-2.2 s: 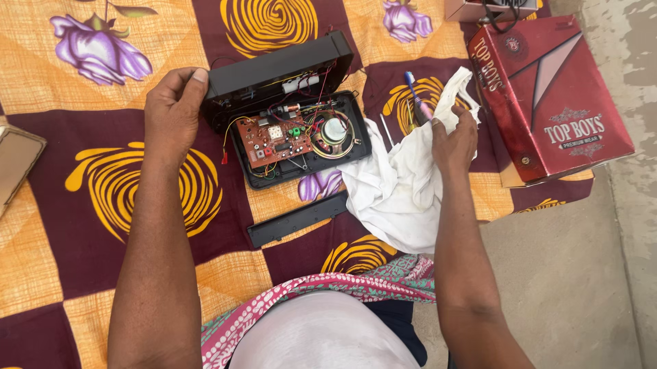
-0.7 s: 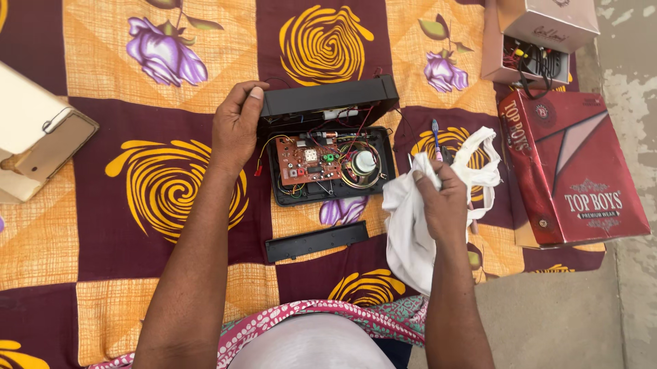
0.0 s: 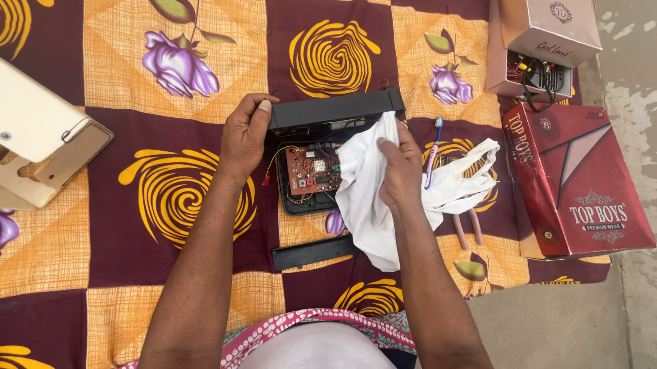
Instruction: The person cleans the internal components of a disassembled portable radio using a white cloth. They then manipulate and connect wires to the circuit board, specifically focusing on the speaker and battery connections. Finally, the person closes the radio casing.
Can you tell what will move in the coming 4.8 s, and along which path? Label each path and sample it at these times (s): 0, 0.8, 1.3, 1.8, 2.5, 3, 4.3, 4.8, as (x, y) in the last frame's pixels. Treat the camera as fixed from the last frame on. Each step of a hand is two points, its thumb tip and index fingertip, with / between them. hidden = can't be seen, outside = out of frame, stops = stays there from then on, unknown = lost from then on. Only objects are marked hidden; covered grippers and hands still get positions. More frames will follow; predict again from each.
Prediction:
white cloth: (370, 195) (385, 219) (388, 221) (387, 219) (389, 218) (386, 216) (348, 205) (348, 208)
left hand: (267, 105)/(277, 105) (258, 108)/(271, 114) (254, 106)/(266, 114) (257, 105)/(269, 113) (257, 106)/(265, 118) (252, 106)/(262, 114) (273, 110)/(271, 124) (270, 109)/(270, 122)
right hand: (380, 141)/(382, 116) (392, 151)/(387, 116) (393, 155)/(379, 129) (389, 151)/(380, 123) (383, 149)/(372, 129) (402, 163)/(387, 143) (261, 174)/(259, 146) (261, 190)/(268, 158)

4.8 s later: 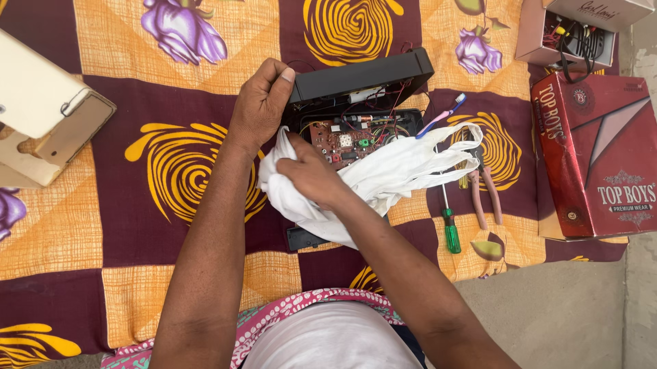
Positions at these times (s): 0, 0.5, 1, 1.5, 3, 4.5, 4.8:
white cloth: (368, 182) (451, 245) (456, 210) (445, 205) (449, 196) (436, 213) (436, 211)
left hand: (289, 71)/(289, 86) (276, 75)/(287, 68) (285, 92)/(273, 63) (309, 156)/(299, 147) (323, 96)/(300, 63) stops
right hand: (277, 161)/(283, 126) (535, 277)/(515, 244) (455, 144)/(456, 128) (421, 152)/(430, 130) (443, 143)/(440, 138) (417, 157)/(411, 144) (426, 169)/(413, 163)

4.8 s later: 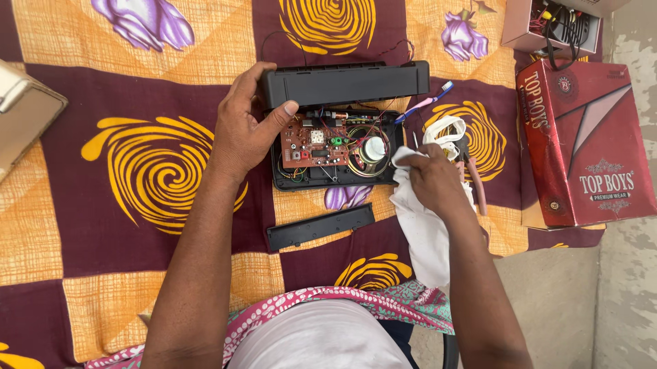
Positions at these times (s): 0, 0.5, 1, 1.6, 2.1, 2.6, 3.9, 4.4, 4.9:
white cloth: (423, 213) (417, 210) (420, 211) (444, 200) (445, 203) (441, 204) (421, 209) (411, 210) (407, 211)
right hand: (413, 169)/(400, 162) (398, 134)/(400, 125) (415, 166)/(417, 155) (388, 170)/(389, 161) (361, 198)/(355, 181) (370, 197)/(351, 183) (332, 197)/(326, 190) (302, 204)/(307, 185) (306, 204)/(298, 198)

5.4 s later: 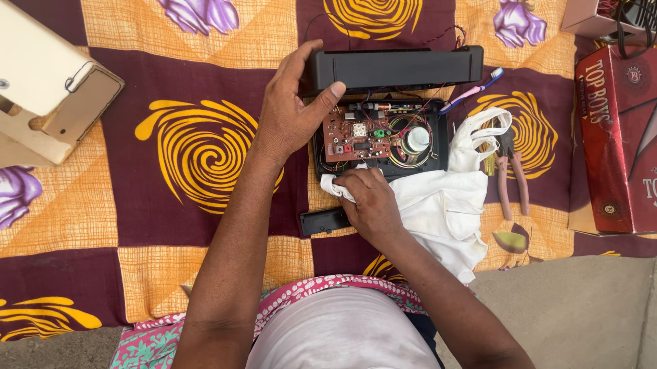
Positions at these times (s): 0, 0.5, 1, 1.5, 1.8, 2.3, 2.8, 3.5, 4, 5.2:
white cloth: (441, 205) (452, 204) (470, 193) (464, 180) (460, 179) (453, 165) (448, 179) (452, 186) (453, 190) (459, 192)
left hand: (342, 85)/(316, 43) (304, 91)/(284, 61) (324, 160)/(313, 152) (331, 170)/(321, 155) (329, 173)/(320, 155) (330, 174)/(320, 150) (331, 178)/(320, 149) stops
right hand: (344, 196)/(338, 182) (354, 193)/(349, 176) (403, 191)/(406, 181) (387, 186)/(384, 173) (377, 191)/(367, 173) (381, 189)/(372, 173) (357, 198)/(347, 177) (362, 205)/(356, 185) (367, 214)/(365, 186) (384, 212)/(371, 191)

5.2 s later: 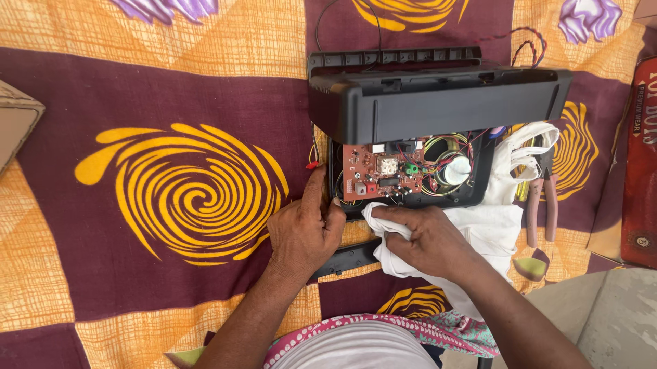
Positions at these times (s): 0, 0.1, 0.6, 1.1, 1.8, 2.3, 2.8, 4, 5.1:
radio body with circuit board and speaker: (409, 170) (409, 170) (406, 166) (404, 167) (405, 168) (403, 163) (404, 160) (404, 155) (407, 151)
left hand: (333, 204)/(321, 168) (332, 205)/(320, 169) (330, 203)/(319, 167) (326, 199)/(316, 164) (325, 200)/(316, 166) (326, 198)/(317, 164) (327, 198)/(318, 163) (345, 215)/(342, 208) (346, 213)/(332, 201)
right hand: (391, 241)/(377, 212) (391, 237)/(374, 211) (380, 243)/(377, 209) (384, 240)/(375, 204) (388, 240)/(366, 213) (372, 231)/(364, 207) (364, 241)/(358, 213) (381, 223)/(366, 208) (389, 209)/(387, 203)

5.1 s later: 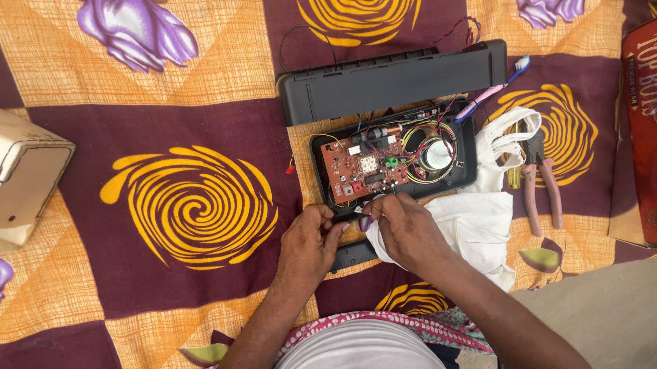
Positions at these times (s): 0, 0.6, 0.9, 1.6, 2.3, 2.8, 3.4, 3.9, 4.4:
white cloth: (472, 225) (447, 234) (457, 243) (453, 247) (449, 248) (474, 212) (465, 245) (459, 245) (458, 249)
left hand: (344, 226)/(328, 215) (340, 220)/(313, 187) (345, 219)/(316, 185) (345, 219)/(316, 180) (345, 218)/(320, 192) (410, 241)/(402, 229) (395, 226)/(398, 214) (379, 213)/(386, 198) (386, 216)/(393, 197)
right hand: (383, 217)/(377, 211) (457, 214)/(448, 197) (452, 200)/(439, 183) (442, 209)/(437, 196) (433, 213)/(429, 201) (435, 253)/(439, 232) (445, 229)/(440, 206) (431, 203)/(410, 191) (425, 207)/(407, 195)

